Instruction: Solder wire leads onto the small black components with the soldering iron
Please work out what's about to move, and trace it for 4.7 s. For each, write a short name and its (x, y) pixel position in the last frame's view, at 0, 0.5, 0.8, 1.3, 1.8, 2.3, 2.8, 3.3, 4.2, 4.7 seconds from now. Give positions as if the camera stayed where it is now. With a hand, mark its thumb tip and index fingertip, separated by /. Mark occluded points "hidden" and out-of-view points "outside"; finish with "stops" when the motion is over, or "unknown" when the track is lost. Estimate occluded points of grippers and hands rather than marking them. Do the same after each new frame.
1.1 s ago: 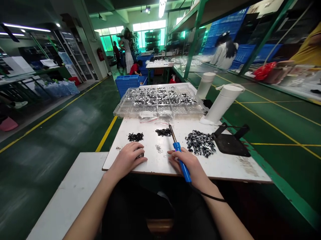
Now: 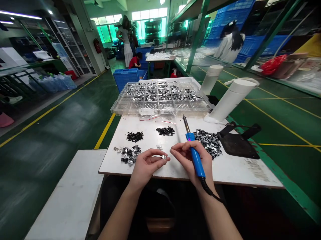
blue soldering iron: (193, 148) (192, 151) (191, 153) (190, 154) (189, 152) (187, 154) (186, 156) stops
right hand: (172, 150)/(184, 152) (173, 154)/(182, 156) (173, 156)/(183, 158) (171, 156)/(180, 156) (171, 157)/(178, 155) (169, 157)/(175, 156) (169, 159)/(173, 157) stops

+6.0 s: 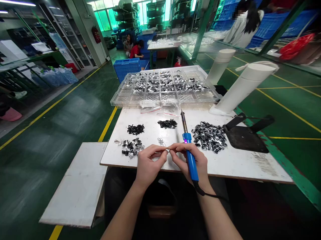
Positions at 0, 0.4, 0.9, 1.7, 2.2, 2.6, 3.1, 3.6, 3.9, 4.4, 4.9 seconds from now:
blue soldering iron: (189, 147) (187, 148) (194, 129) (185, 122) (185, 123) (188, 127) (197, 132) (195, 141) (200, 140) (199, 141) (197, 141)
small silver metal clip: (168, 151) (168, 151) hidden hidden hidden hidden hidden (165, 150) (174, 146) stops
left hand: (167, 152)/(169, 149) (168, 153)/(170, 146) (172, 157)/(175, 155) (171, 159)/(175, 158) (171, 159)/(174, 158) (170, 159)/(173, 157) (171, 157)/(170, 153) (170, 154)/(169, 147) (179, 149)/(176, 144) (180, 150)/(174, 145) (178, 150)/(173, 144)
right hand: (171, 153)/(176, 152) (170, 152)/(171, 149) (187, 137)/(185, 140) (183, 132)/(179, 132) (183, 132)/(180, 133) (184, 135)/(182, 137) (186, 140)/(185, 140) (178, 145)/(185, 143) (182, 145)/(191, 144) (180, 144)/(190, 143) (178, 145)/(187, 145)

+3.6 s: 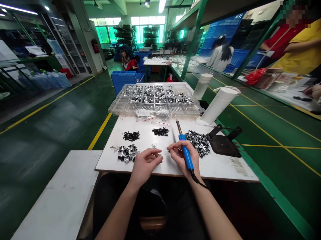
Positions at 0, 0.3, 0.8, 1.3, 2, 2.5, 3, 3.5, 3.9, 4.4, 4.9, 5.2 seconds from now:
small silver metal clip: (160, 155) (167, 151) (167, 151) (166, 150) (165, 148) (165, 148) (166, 150) (165, 150) stops
left hand: (164, 157)/(162, 152) (171, 153)/(169, 149) (172, 154)/(167, 150) (171, 154)/(166, 149) (168, 151)/(164, 147) (169, 151)/(165, 147) (169, 152)/(166, 147) (168, 152)/(167, 148) (168, 153)/(167, 150) (168, 154)/(167, 150) (166, 155)/(166, 151) (164, 155)/(165, 153)

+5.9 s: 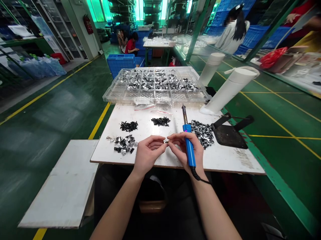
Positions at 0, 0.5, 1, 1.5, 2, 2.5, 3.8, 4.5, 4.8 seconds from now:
right hand: (169, 143)/(177, 137) (169, 142)/(176, 137) (167, 144)/(174, 138) (168, 146)/(175, 144) (167, 147)/(172, 142) (166, 147)/(170, 139) (167, 146)/(171, 140) (169, 144)/(171, 140) (169, 143)/(173, 138)

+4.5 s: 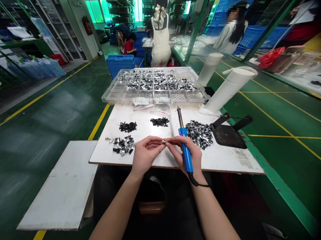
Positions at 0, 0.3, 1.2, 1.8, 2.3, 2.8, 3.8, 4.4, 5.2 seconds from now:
blue soldering iron: (185, 142) (186, 140) (210, 144) (227, 134) (219, 143) (214, 146) (212, 146) (211, 146) (210, 150)
right hand: (168, 145)/(170, 141) (168, 144)/(171, 139) (207, 140)/(204, 128) (219, 121)/(224, 121) (233, 136)/(212, 140) (215, 135)/(205, 143) (213, 134)/(204, 142) (212, 134)/(203, 142) (211, 139)/(205, 148)

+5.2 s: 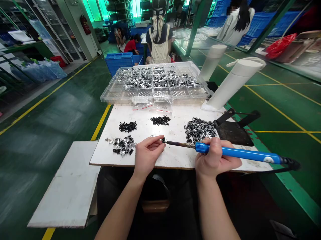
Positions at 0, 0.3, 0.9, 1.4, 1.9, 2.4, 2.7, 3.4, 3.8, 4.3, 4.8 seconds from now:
blue soldering iron: (213, 150) (213, 149) (212, 149) (213, 150) (213, 150) (213, 150) (213, 150) (220, 150) (209, 140) (200, 139) (192, 134)
left hand: (166, 145)/(165, 136) (166, 144)/(165, 136) (166, 145)/(165, 136) (166, 144)/(165, 136) (166, 144)/(165, 136) (165, 144)/(165, 136) (165, 144)/(165, 136) (166, 144)/(165, 136) (168, 145)/(165, 138) (167, 142)/(165, 143) (170, 147)/(169, 145)
right hand: (215, 138)/(208, 148) (214, 138)/(208, 149) (212, 137)/(206, 144) (214, 138)/(208, 149) (212, 139)/(207, 145) (213, 138)/(209, 150) (213, 138)/(208, 148) (225, 139)/(215, 144) (200, 131)/(207, 125) (185, 136)/(187, 131) (175, 138)/(179, 139)

